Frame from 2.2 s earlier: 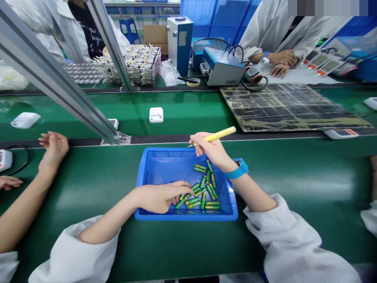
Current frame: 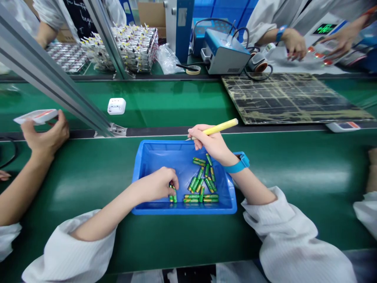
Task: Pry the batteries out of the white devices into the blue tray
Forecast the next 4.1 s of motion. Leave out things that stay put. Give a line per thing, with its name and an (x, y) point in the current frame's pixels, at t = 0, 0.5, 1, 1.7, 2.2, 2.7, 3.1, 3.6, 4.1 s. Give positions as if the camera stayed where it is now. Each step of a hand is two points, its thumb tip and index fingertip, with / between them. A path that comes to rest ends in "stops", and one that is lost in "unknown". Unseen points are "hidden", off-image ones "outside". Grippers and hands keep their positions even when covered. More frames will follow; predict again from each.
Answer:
white device with orange buttons: (37, 117) (37, 117) (37, 117) (37, 117) (37, 117) (37, 117) (37, 117) (37, 117) (117, 164)
green battery: (171, 196) (173, 195) (176, 194) (181, 194) (180, 194) hidden hidden hidden hidden
green battery: (174, 195) (177, 195) (180, 194) (184, 194) (184, 194) hidden hidden hidden hidden
left hand: (173, 193)/(177, 193) (172, 193)/(180, 192) (174, 199)/(169, 192) (172, 194)/(176, 201) (168, 197)/(176, 204) (170, 198)/(189, 190) (170, 200)/(190, 191) (180, 195)/(187, 200) (136, 184)/(160, 174)

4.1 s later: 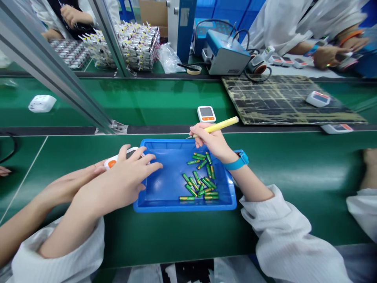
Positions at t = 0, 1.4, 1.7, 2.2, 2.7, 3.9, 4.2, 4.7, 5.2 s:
yellow pry tool: (216, 127) (230, 176) (233, 194) (219, 176) (237, 186) (209, 167) (202, 159) (200, 91) (195, 96)
white device with orange buttons: (120, 160) (169, 165) (170, 165) (167, 167) (168, 168) (165, 162) (167, 163) (195, 99) (187, 106)
left hand: (137, 180)/(161, 171) (176, 175)/(175, 151) (179, 175)/(175, 152) (176, 174)/(171, 152) (163, 180)/(175, 147) (179, 157)/(164, 143) (171, 156)/(161, 138) (200, 216)/(206, 195) (205, 218)/(208, 207)
right hand: (190, 126)/(192, 137) (187, 166)/(199, 182) (187, 171)/(201, 189) (195, 161)/(205, 178) (193, 173)/(209, 187) (183, 156)/(187, 159) (170, 170)/(188, 153) (194, 97)/(208, 89) (189, 89)/(198, 92)

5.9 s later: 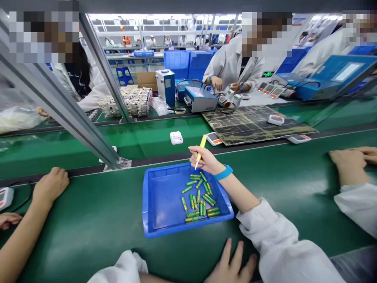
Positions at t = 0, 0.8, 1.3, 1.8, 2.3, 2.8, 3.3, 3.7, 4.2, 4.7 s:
yellow pry tool: (201, 150) (198, 156) (198, 157) (195, 164) (193, 168) (191, 173) (191, 177) stops
left hand: outside/(257, 260) outside/(259, 268) outside/(260, 268) outside/(260, 268) outside/(260, 268) outside/(261, 271) outside/(260, 273) outside/(262, 271) outside/(254, 281) outside/(261, 273)
right hand: (189, 146)/(199, 156) (188, 157)/(196, 166) (187, 159)/(193, 167) (188, 160)/(184, 173) (186, 164)/(191, 174) (183, 179)/(192, 183) (184, 187)/(193, 187) stops

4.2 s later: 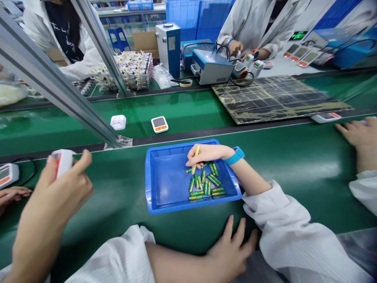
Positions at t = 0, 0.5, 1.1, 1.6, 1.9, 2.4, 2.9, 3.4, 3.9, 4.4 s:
yellow pry tool: (196, 158) (195, 158) (196, 158) (196, 156) (196, 155) (199, 151) (224, 125) (210, 145) (211, 167) (209, 153)
white device with orange buttons: (62, 163) (62, 163) (62, 163) (183, 185) (189, 188) (176, 152) (173, 149) (176, 151) (178, 151) (182, 158)
left hand: (233, 255)/(249, 249) (251, 260)/(258, 244) (206, 233)/(220, 223) (176, 187)/(191, 176) (184, 207)/(197, 182) (166, 126)/(191, 145) (172, 143)/(178, 132) (179, 146)/(181, 131) (189, 152)/(184, 138) (193, 157)/(189, 148)
right hand: (186, 167)/(197, 169) (186, 166)/(195, 168) (187, 166)/(194, 169) (186, 164)/(198, 168) (186, 162)/(197, 169) (189, 160)/(191, 168) (207, 116)/(218, 131) (184, 143)/(198, 151) (188, 155)/(197, 168) (196, 149)/(205, 158)

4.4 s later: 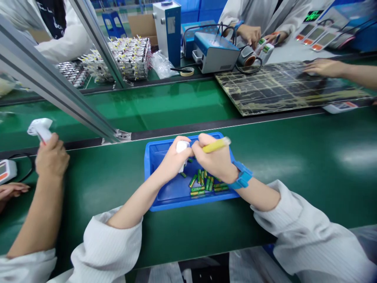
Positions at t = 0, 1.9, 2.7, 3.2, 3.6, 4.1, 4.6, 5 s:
yellow pry tool: (212, 147) (205, 136) (182, 103) (178, 171) (179, 172) (197, 157) (209, 154) (207, 157)
white device with orange buttons: (183, 153) (175, 129) (177, 107) (141, 113) stops
white device with orange buttons: (44, 135) (44, 135) (44, 135) (154, 168) (161, 165) (168, 154) (165, 146) (168, 147)
left hand: (195, 151)/(191, 142) (194, 150)/(176, 126) (233, 226)/(248, 234) (230, 232)/(256, 242) (249, 255)/(241, 265) (170, 129)/(189, 145) (166, 148)/(172, 129) (174, 152)/(174, 133)
right hand: (198, 143)/(208, 153) (183, 140)/(199, 128) (175, 105)/(181, 103) (172, 182)/(168, 168) (173, 168)/(169, 165) (183, 167)/(188, 160) (183, 154)/(192, 151) (182, 155)/(196, 157)

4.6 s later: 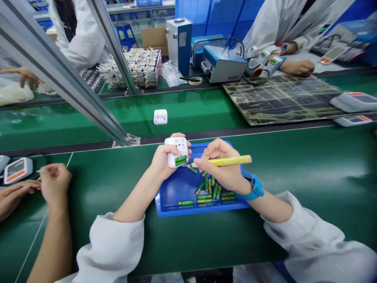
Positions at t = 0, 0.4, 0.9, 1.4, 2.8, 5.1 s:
yellow pry tool: (221, 162) (219, 165) (221, 172) (220, 191) (236, 162) (190, 112)
white device with orange buttons: (177, 152) (181, 153) (180, 152) (182, 153) (185, 157) (190, 112)
left hand: (178, 154)/(183, 136) (186, 159)/(185, 140) (186, 157)/(184, 138) (187, 160)/(186, 139) (178, 161)/(188, 138) unknown
right hand: (195, 160)/(204, 158) (194, 161)/(208, 164) (196, 164)/(210, 171) (198, 171)/(213, 189) (210, 156)/(226, 163) (188, 115)/(196, 104)

